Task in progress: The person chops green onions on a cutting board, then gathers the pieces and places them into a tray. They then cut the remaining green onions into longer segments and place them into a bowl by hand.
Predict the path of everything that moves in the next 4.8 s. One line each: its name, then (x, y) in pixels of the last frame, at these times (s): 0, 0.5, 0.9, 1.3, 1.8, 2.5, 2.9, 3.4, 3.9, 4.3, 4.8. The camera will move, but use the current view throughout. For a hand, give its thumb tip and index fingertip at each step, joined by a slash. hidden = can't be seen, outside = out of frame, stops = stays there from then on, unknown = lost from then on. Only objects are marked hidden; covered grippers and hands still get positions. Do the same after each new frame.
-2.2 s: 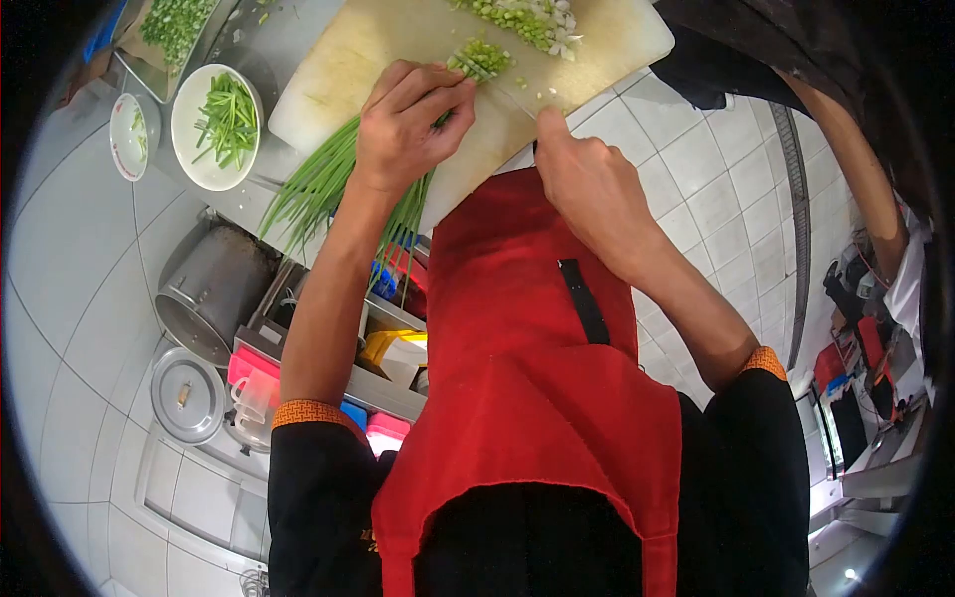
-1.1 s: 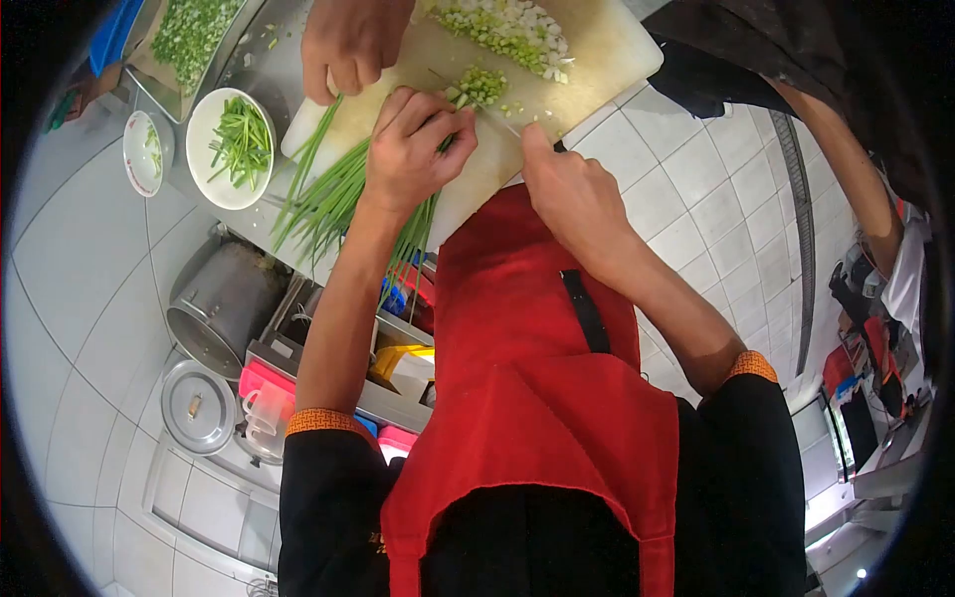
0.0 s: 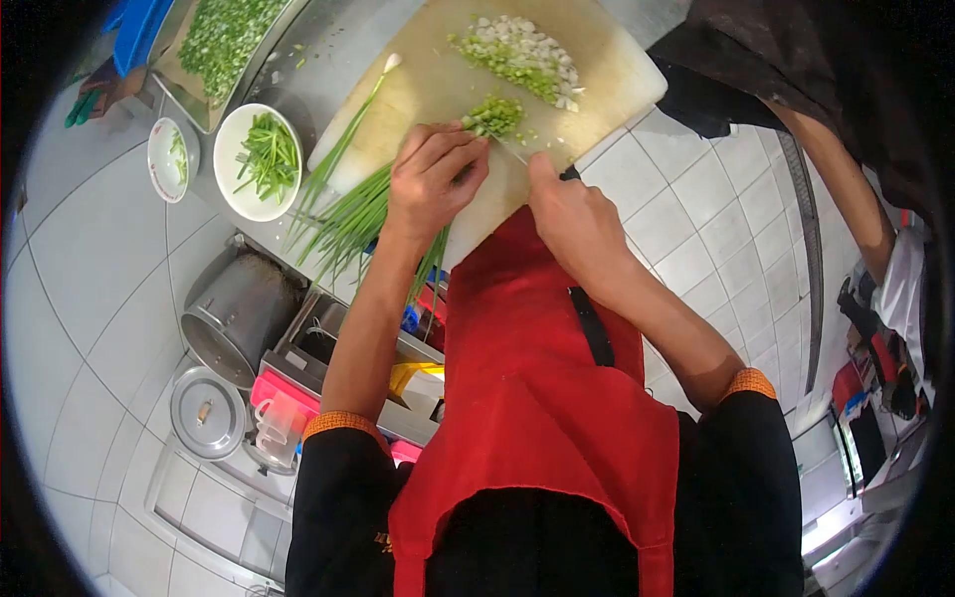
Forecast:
white-handled kitchen knife: (519, 157) (561, 198) (563, 188) (519, 196) (478, 192) (505, 180) (509, 171) (491, 151) (443, 230) (453, 241) (313, 81)
single green onion stalk: hidden hidden hidden hidden hidden hidden hidden (404, 219) (382, 332) (369, 366) (314, 339)
left hand: (480, 150)/(485, 144) (473, 152)/(474, 149) (458, 168)/(414, 143) (438, 188)/(422, 177) (452, 202)/(425, 181) (416, 202)/(404, 193) (436, 190)/(426, 179) (435, 198)/(424, 189) (430, 313)/(421, 307) (400, 366)/(395, 374) (316, 344)/(315, 327)
right hand: (544, 189)/(550, 186) (578, 234)/(589, 232) (570, 222)/(590, 227) (528, 222)/(543, 221) (501, 226)/(515, 224) (509, 213)/(526, 218) (512, 205)/(527, 210) (489, 202)/(499, 176) (456, 292)/(456, 275) (477, 300)/(479, 290) (355, 115)/(340, 91)

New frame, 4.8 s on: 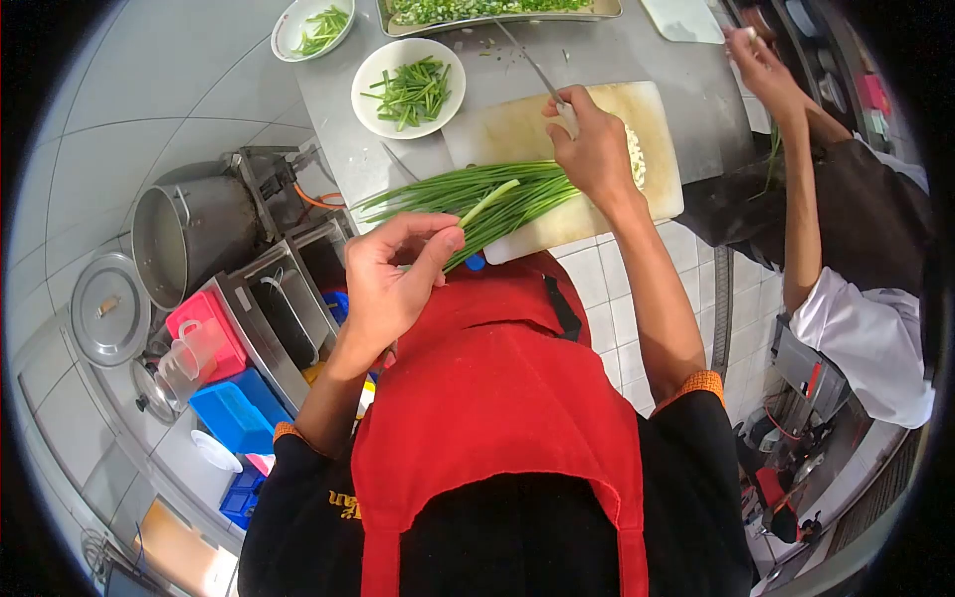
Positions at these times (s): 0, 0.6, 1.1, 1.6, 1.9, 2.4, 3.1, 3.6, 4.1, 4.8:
white-handled kitchen knife: (546, 82) (527, 125) (561, 46) (565, 25) (583, 140) (588, 166) (648, 204) (613, 212) (626, 221) (608, 186)
bunch of green onions: (475, 197) (475, 197) (475, 197) (475, 197) (480, 198) (479, 195) (497, 190) (507, 199) stops
single green onion stalk: (448, 233) (472, 245) (472, 232) (476, 198) (501, 188) hidden hidden (518, 186) (516, 122) (527, 128)
left hand: (451, 236)/(453, 225) (495, 220)/(499, 222) (492, 229)/(490, 224) (498, 196)/(494, 179) (522, 190)/(527, 169) (517, 210)/(529, 189) (548, 194)/(558, 179) (554, 180)/(556, 180) (550, 125)/(547, 118) (561, 128)/(561, 124)
right hand: (549, 121)/(557, 102) (537, 199)/(528, 143) (546, 99)/(556, 71) (548, 53)/(561, 27) (570, 173)/(581, 150) (572, 189)/(582, 173) (619, 223)/(629, 214) (613, 238)/(612, 234) (625, 244)/(626, 248) (607, 204)/(614, 212)

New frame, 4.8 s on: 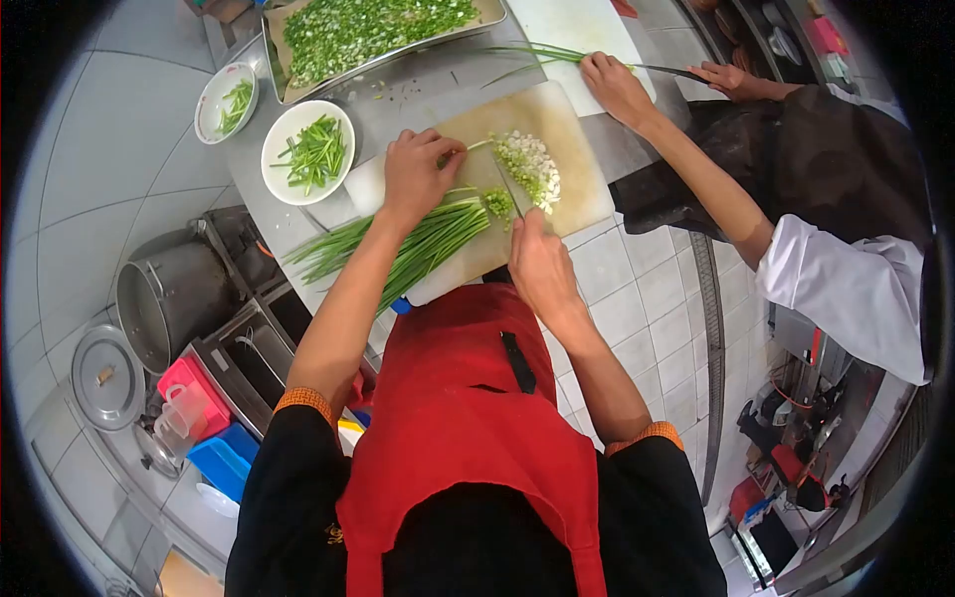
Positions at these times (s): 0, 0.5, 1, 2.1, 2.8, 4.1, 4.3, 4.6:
white-handled kitchen knife: (516, 206) (498, 192) (546, 214) (554, 228) (530, 243) (476, 248) (476, 245) (462, 252)
bunch of green onions: (410, 242) (410, 242) (410, 242) (410, 242) (410, 242) (394, 243) (392, 244) (386, 247)
single green onion stalk: (425, 164) (422, 168) (438, 164) (404, 179) (397, 202) hidden hidden hidden
left hand: (459, 155)/(459, 151) (453, 155)/(453, 153) (474, 153)/(472, 140) (393, 146)/(388, 131) (425, 194)/(421, 182) (449, 241)/(434, 199) (447, 245)/(430, 212) (444, 248)/(429, 221)
right hand: (516, 225)/(529, 231) (509, 223)/(514, 217) (544, 247)/(554, 253) (554, 257)/(559, 269) (530, 269)/(540, 275) (474, 266)/(488, 270) (476, 267)/(488, 271) (464, 272)/(476, 275)

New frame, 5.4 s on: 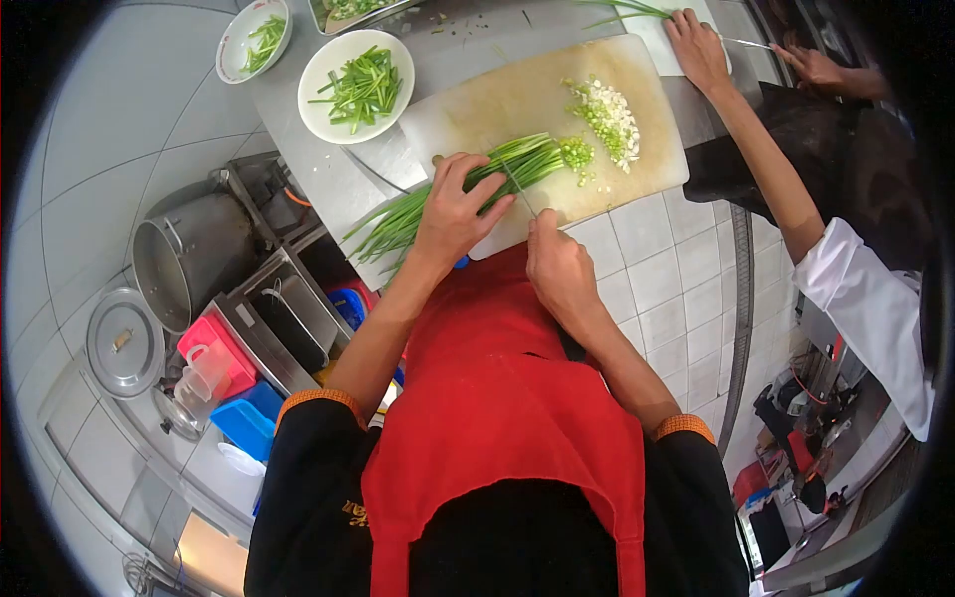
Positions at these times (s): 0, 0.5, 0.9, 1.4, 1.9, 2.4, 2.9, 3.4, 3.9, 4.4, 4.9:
white-handled kitchen knife: (530, 206) (559, 190) (577, 184) (577, 188) (578, 190) (585, 178) (578, 167) (583, 186) (623, 176) (620, 185) (616, 193)
single green onion stalk: hidden hidden hidden hidden (478, 156) (479, 150) (473, 138) (471, 143) (492, 125) (477, 146) (478, 143)
left hand: (504, 200)/(500, 179) (510, 199)/(501, 174) (513, 153)/(511, 144) (519, 142)/(516, 138) (520, 142)/(515, 137) (525, 132)/(524, 123) (521, 117)/(527, 111) (518, 121)/(526, 114) (560, 108)/(556, 100) (382, 69)/(375, 59) (503, 134)/(503, 121)
right hand: (533, 230)/(544, 231) (553, 212)/(565, 218) (572, 211)/(583, 219) (575, 213)/(586, 219) (574, 212)/(585, 218) (582, 201)/(591, 211) (583, 189)/(593, 198) (594, 228)/(598, 221) (621, 212)/(631, 219) (620, 215)/(626, 220) (615, 223)/(622, 228)

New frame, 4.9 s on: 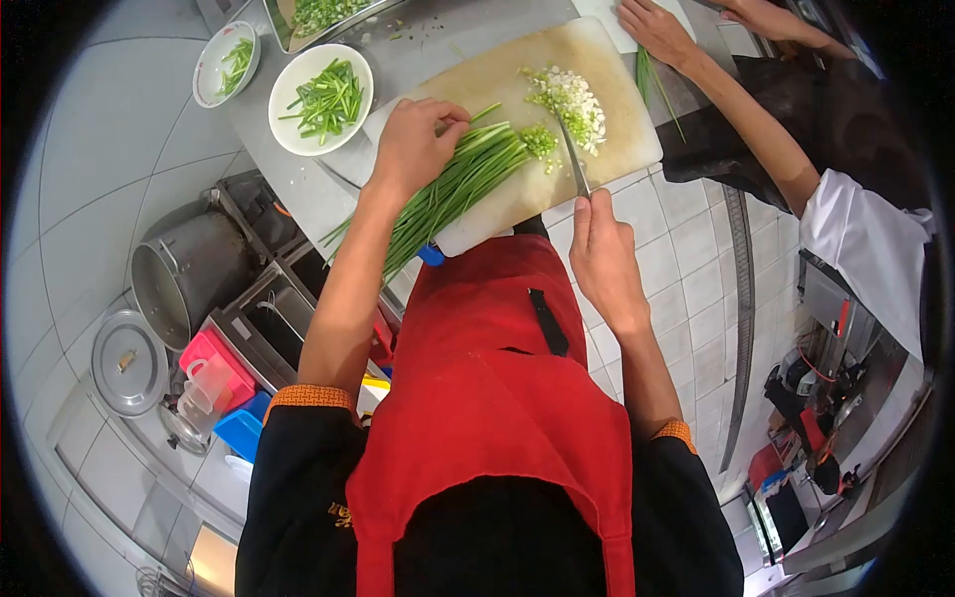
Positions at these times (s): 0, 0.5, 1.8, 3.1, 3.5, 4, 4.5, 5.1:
white-handled kitchen knife: (579, 175) (545, 170) (492, 96) (543, 157) (532, 162) (507, 193) (501, 198) (499, 197)
left hand: (463, 129)/(462, 117) (487, 164)/(479, 139) (483, 185)/(483, 165) (492, 181)/(477, 166) (491, 184)/(480, 174) (482, 196)/(470, 176) (476, 196)/(470, 178) (471, 192)/(466, 178)
right hand: (581, 205)/(589, 209) (549, 196)/(560, 200) (509, 141)/(499, 103) (544, 180)/(557, 185) (536, 185)/(549, 189) (507, 212)/(523, 216) (504, 219)/(519, 220) (502, 219)/(516, 224)

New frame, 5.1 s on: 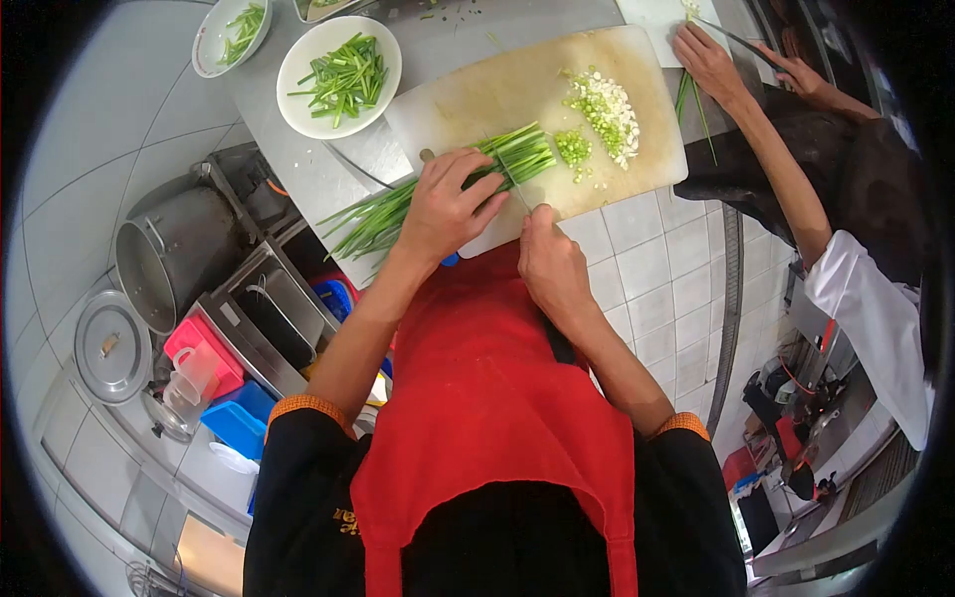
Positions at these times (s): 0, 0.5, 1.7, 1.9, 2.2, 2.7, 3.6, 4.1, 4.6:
white-handled kitchen knife: (524, 201) (524, 202) (527, 201) (526, 201) (518, 190) (534, 234) (556, 180) (530, 62) (511, 61)
bunch of green onions: (440, 188) (442, 186) (454, 184) (453, 185) (447, 189) (431, 203) (411, 205) stops
right hand: (525, 225)/(538, 231) (524, 223)/(537, 228) (528, 229)/(535, 227) (526, 228)/(533, 226) (524, 221)/(530, 219) (536, 272)/(544, 268) (545, 203)/(548, 199) (547, 73)/(535, 49) (559, 179)/(509, 121)

